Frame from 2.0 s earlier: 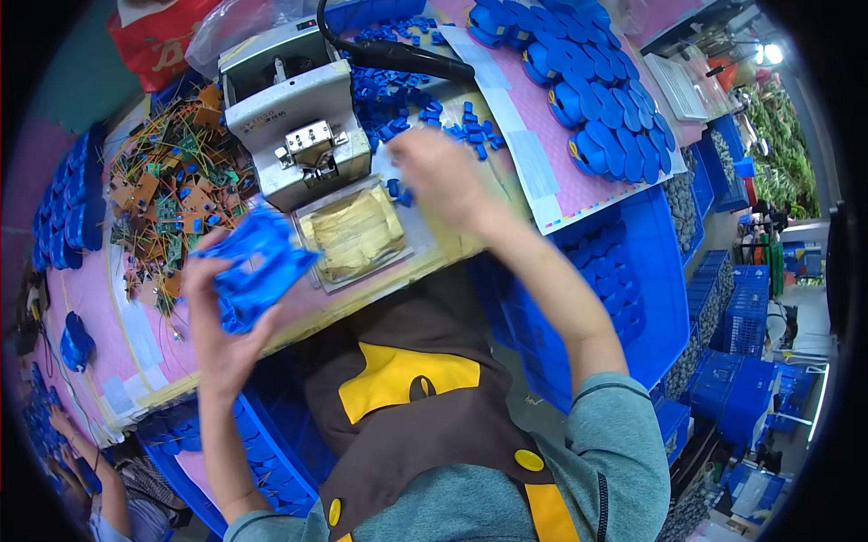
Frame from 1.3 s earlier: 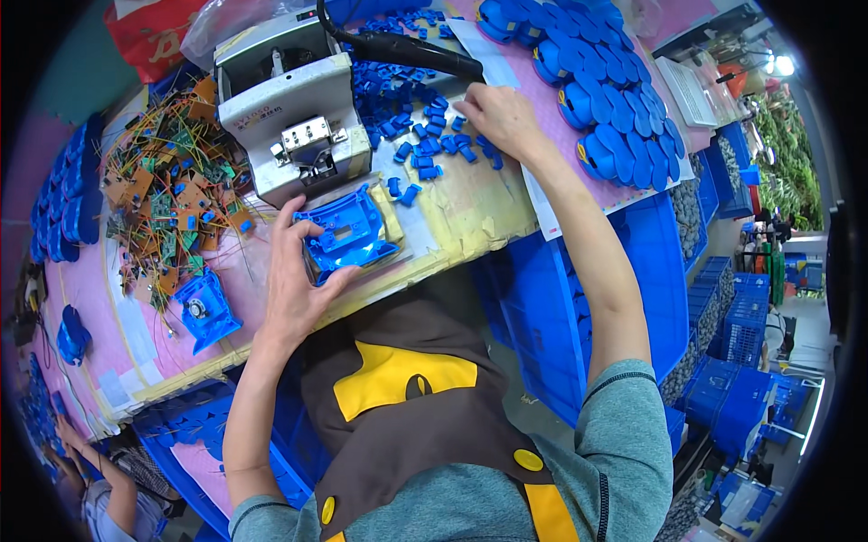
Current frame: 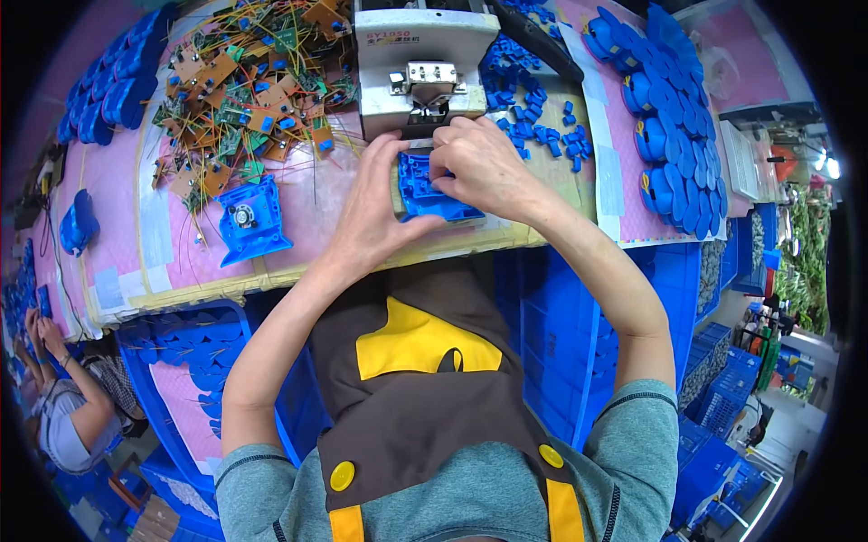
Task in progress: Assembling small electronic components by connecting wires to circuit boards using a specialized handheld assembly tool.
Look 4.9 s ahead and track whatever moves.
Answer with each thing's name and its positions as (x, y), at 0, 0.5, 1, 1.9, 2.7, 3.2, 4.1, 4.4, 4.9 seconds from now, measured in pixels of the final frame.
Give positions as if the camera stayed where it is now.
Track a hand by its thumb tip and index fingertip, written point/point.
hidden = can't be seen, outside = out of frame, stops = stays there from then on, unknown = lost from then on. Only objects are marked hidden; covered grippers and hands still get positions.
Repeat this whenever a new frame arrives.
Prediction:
wired circuit board set: hidden (317, 116) (307, 86) (339, 139) (435, 170) (434, 176) (434, 169) (428, 181) (414, 180)
left hand: (435, 219)/(405, 140) (326, 151)/(334, 134) (235, 113)/(244, 68) (295, 102)/(293, 83) (423, 186)/(422, 174) (419, 194)/(418, 181) (430, 214)/(410, 138) (429, 224)/(417, 145) (427, 220)/(416, 145)
right hand: (440, 181)/(444, 178) (443, 156)/(446, 149) (379, 73)/(355, 71) (367, 136)/(368, 130) (459, 197)/(450, 177) (452, 214)/(445, 186) (444, 144)/(440, 138) (427, 177)/(429, 178) (417, 181)/(426, 169)

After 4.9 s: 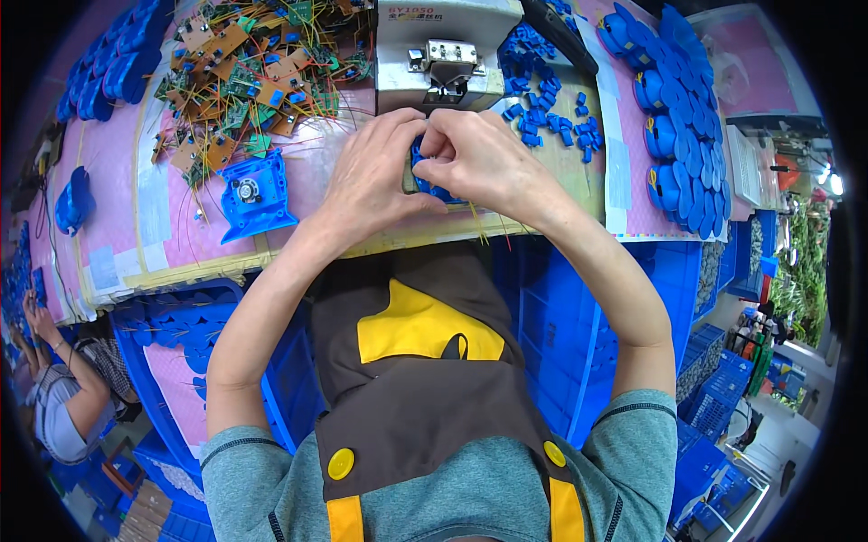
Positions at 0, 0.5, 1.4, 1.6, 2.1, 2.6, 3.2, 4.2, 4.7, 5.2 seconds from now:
black electric screwdriver: (560, 37) (560, 37) (626, 27) (562, 7) (603, 35) (601, 82) (599, 87) (582, 77) (576, 98) (629, 19)
blue plastic front shell: (437, 176) (429, 179) (453, 173) (445, 170) (453, 169) (449, 173) (448, 173) (455, 173) (451, 181) (444, 164)
blue back shell with speaker: (255, 195) (255, 195) (255, 195) (255, 195) (255, 195) (255, 195) (255, 195) (255, 195) (255, 195) (280, 177)
wired circuit board set: (423, 160) (431, 159) (445, 157) stops
left hand: (434, 202)/(427, 125) (433, 202)/(426, 122) (437, 211)/(435, 157) (427, 205)/(427, 158) (432, 204)/(432, 157) (431, 206)/(431, 159) (430, 205)/(431, 156) (435, 204)/(430, 152) (433, 208)/(432, 150) (285, 232)/(306, 167)
right hand: (428, 161)/(437, 149) (423, 165)/(435, 149) outside outside (504, 32)/outside (500, 82)/(521, 57) (502, 90)/(518, 62) (470, 83)/(495, 38) (448, 109)/(475, 83) outside

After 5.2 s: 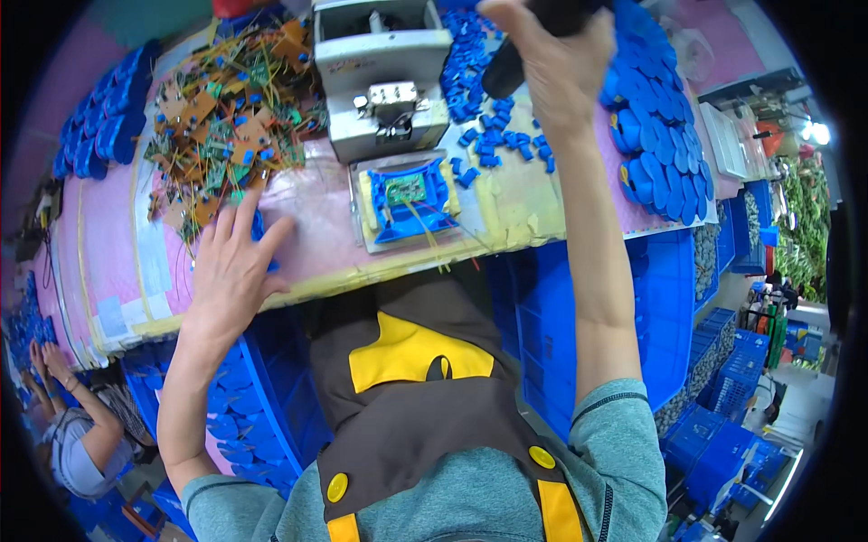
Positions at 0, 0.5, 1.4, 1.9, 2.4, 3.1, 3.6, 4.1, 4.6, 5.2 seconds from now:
black electric screwdriver: (542, 27) (452, 20) (493, 45) stops
blue plastic front shell: (411, 201) (411, 201) (97, 240) (75, 266) stops
blue back shell with speaker: (259, 233) (390, 195) (100, 252) (77, 274) stops
blue plastic front shell: hidden hidden (583, 31) (421, 184) (266, 240) (212, 263) (312, 224) (406, 210) stops
blue back shell with speaker: hidden hidden (585, 43) (432, 202) (268, 264) (243, 242) (239, 248) stops
left hand: (273, 281)/(282, 221) (362, 258)/(357, 196) (118, 259)/(91, 262) (121, 225)/(96, 209) (261, 286)/(250, 213) (218, 294)/(204, 229) (334, 269)/(284, 209) (400, 251)/(377, 202) (402, 251)/(376, 199) (402, 243)/(368, 165)
right hand: (474, 0)/outside (441, 39)/(455, 1) (578, 32)/(590, 13) (460, 213)/(469, 159) (292, 268)/(265, 197) (258, 271)/(253, 188) (423, 147)/(423, 129) (506, 89)/(509, 93) (515, 99)/(517, 94) (514, 97)/(521, 97)

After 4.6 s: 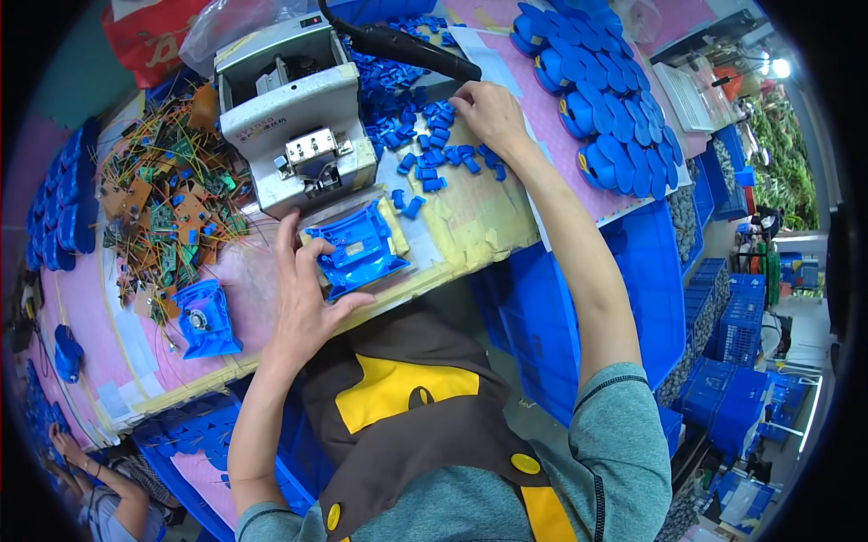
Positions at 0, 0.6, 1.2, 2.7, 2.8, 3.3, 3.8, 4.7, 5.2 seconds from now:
wired circuit board set: hidden hidden hidden hidden hidden (189, 224) (167, 239) (202, 250) (261, 274)
left hand: (364, 290)/(325, 245) (362, 282)/(310, 213) (361, 282)/(311, 216) (185, 238)/(173, 220) (171, 238)/(165, 216) (207, 237)/(182, 208) (184, 258)/(164, 234) (212, 290)/(195, 279) (215, 237)/(204, 215)
right hand: (457, 101)/(459, 96) (457, 99)/(464, 97) (408, 145)/(407, 136) (362, 232)/(365, 218) (352, 229)/(351, 215) (311, 227)/(313, 218) (282, 216)/(280, 211) (220, 218)/(214, 195) (281, 286)/(281, 276)

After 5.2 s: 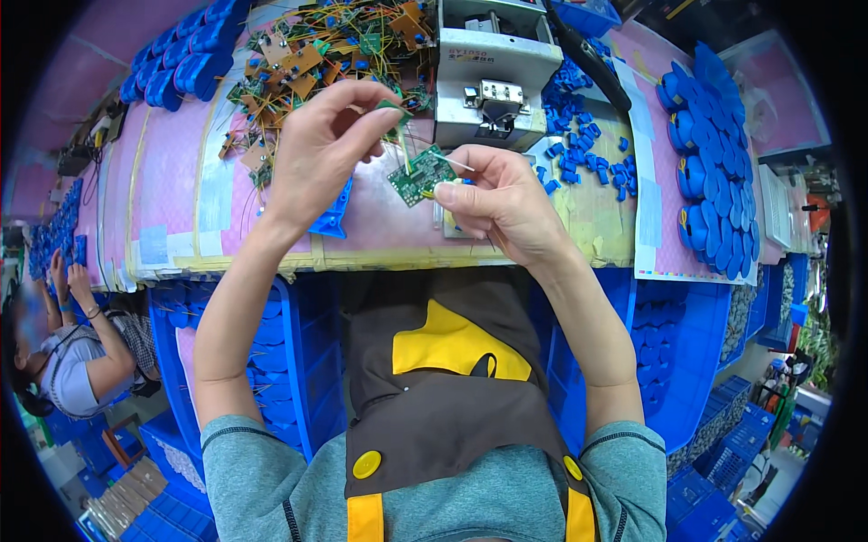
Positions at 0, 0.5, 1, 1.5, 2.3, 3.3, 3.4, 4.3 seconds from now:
blue plastic front shell: (461, 214) (461, 214) (461, 214) (461, 214) (493, 200) stops
wired circuit board set: (418, 169) (520, 153) (494, 182) stops
left hand: (388, 119)/(383, 98) (491, 177)/(495, 153) (470, 198)/(472, 189) (470, 203)/(475, 191) (479, 222)/(474, 149) (472, 226)/(474, 159) (472, 230)/(488, 183) (469, 227)/(474, 186)
right hand: (437, 186)/(435, 180) (522, 178)/(522, 161) (507, 226)/(504, 197) (510, 222)/(502, 199) (502, 160)/(499, 152) (488, 158)/(499, 142) (573, 65)/(585, 48) outside

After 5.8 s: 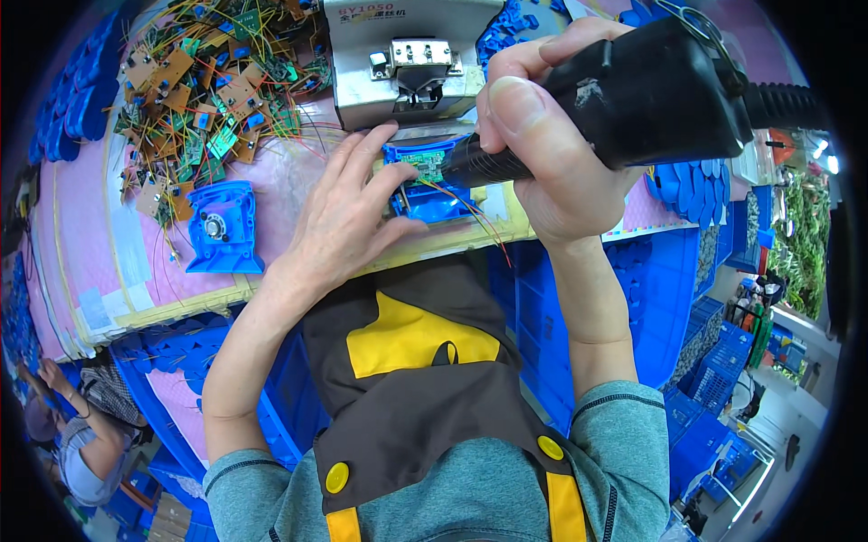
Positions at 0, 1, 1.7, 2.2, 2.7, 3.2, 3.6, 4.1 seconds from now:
black electric screwdriver: (617, 108) (625, 72) (578, 119) (676, 120) outside (540, 53) stops
blue plastic front shell: (429, 183) (435, 179) (433, 188) (424, 178) (424, 178) (432, 191) (231, 143) (58, 261)
blue back shell with speaker: (222, 228) (222, 228) (222, 228) (222, 228) (252, 221) (411, 185) (216, 158) (62, 270)
blue toy casing with yellow badge: (660, 125) (660, 125) (660, 125) (660, 125) (660, 125) (660, 125) (652, 122) (687, 140)
left hand: (407, 220)/(406, 172) (409, 211)/(403, 163) (411, 218)/(403, 163) (362, 235)/(374, 161) (241, 256)/(266, 208) (379, 231)/(386, 183) (234, 198)/(189, 182) (79, 252)/(52, 275)
right hand: (516, 97)/(562, 42) outside (410, 99)/(490, 45) (604, 22)/outside outside (555, 56)/(576, 21) (645, 113)/(668, 102) (720, 159)/(718, 110)

